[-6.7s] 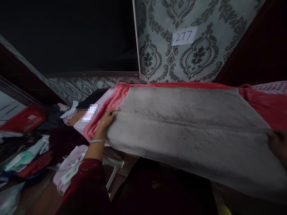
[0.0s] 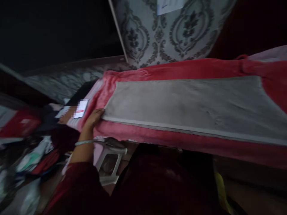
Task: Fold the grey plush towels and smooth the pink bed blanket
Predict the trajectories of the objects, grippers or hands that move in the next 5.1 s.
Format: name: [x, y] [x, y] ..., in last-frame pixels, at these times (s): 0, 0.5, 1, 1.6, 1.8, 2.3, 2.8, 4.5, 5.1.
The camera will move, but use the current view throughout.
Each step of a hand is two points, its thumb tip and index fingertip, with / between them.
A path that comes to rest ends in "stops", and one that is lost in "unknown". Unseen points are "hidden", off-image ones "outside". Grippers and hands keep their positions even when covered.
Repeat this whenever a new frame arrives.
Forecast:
grey plush towel: [186, 106] [185, 106] [170, 105] [171, 103] [172, 103] [171, 103] [162, 100] [164, 98] [163, 98]
left hand: [107, 110]/[105, 113] [108, 111]/[105, 115] [107, 108]/[105, 107] [158, 124]/[162, 122] [158, 122]/[159, 123] [156, 123]/[157, 127] [160, 119]/[164, 111] [246, 133]/[271, 130] [247, 135]/[272, 131]

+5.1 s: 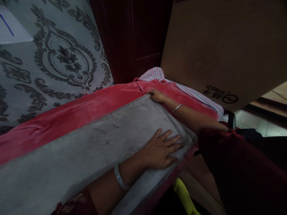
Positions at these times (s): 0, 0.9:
grey plush towel: [92, 156] [73, 168]
left hand: [178, 163]/[185, 147] [164, 138]/[161, 125]
right hand: [149, 98]/[144, 96] [164, 119]/[160, 111]

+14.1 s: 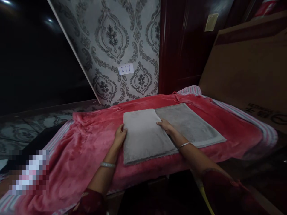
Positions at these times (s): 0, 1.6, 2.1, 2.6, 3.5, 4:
grey plush towel: [166, 131] [166, 130] [166, 130] [151, 130] [147, 137] [147, 137]
left hand: [127, 128]/[125, 124] [130, 131]/[124, 124] [130, 123]/[130, 123] unknown
right hand: [155, 123]/[152, 118] [138, 158]/[136, 138] [142, 157]/[132, 143] [128, 146]/[118, 134] [137, 162]/[134, 149] [145, 171]/[138, 158]

